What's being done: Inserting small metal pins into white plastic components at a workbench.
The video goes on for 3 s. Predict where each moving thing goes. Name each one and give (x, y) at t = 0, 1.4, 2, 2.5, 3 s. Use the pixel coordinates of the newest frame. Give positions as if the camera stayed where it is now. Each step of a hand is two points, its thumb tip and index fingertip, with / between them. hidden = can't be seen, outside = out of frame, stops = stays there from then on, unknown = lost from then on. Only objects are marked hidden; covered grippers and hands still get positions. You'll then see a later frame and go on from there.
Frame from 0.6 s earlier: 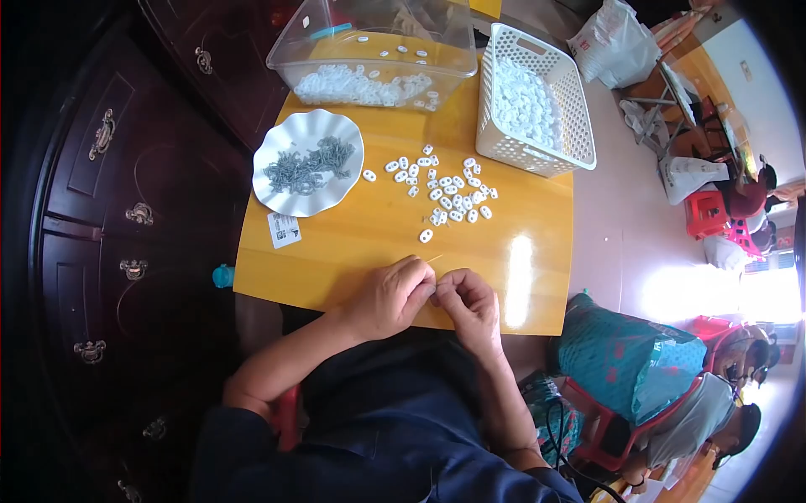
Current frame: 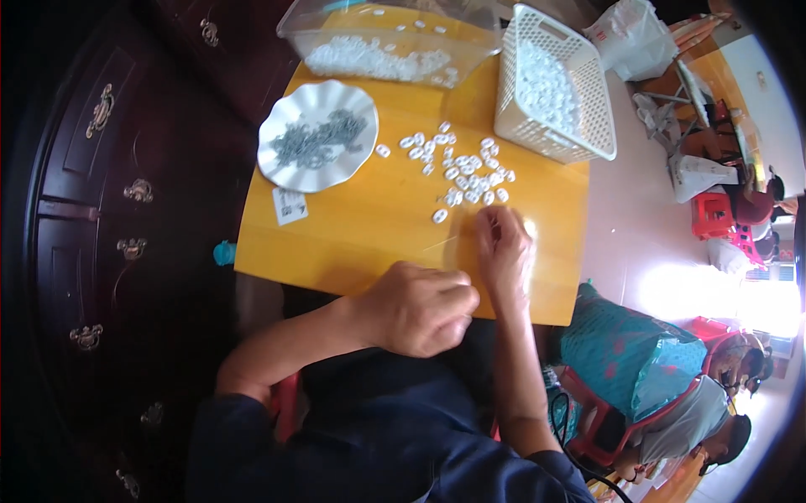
white oval plastic component: (428, 169) hidden (452, 263) (457, 268) (464, 272)
small metal pin: hidden hidden (435, 270) (450, 271) (454, 274)
left hand: (461, 317)/(453, 313) (403, 327)/(392, 325) (430, 271)/(425, 272) (447, 270)/(442, 269) (447, 269)/(445, 270)
right hand: (481, 219)/(484, 220) (434, 172)/(440, 171) (457, 266)/(454, 258) (460, 271)/(456, 263) (461, 274)/(459, 266)

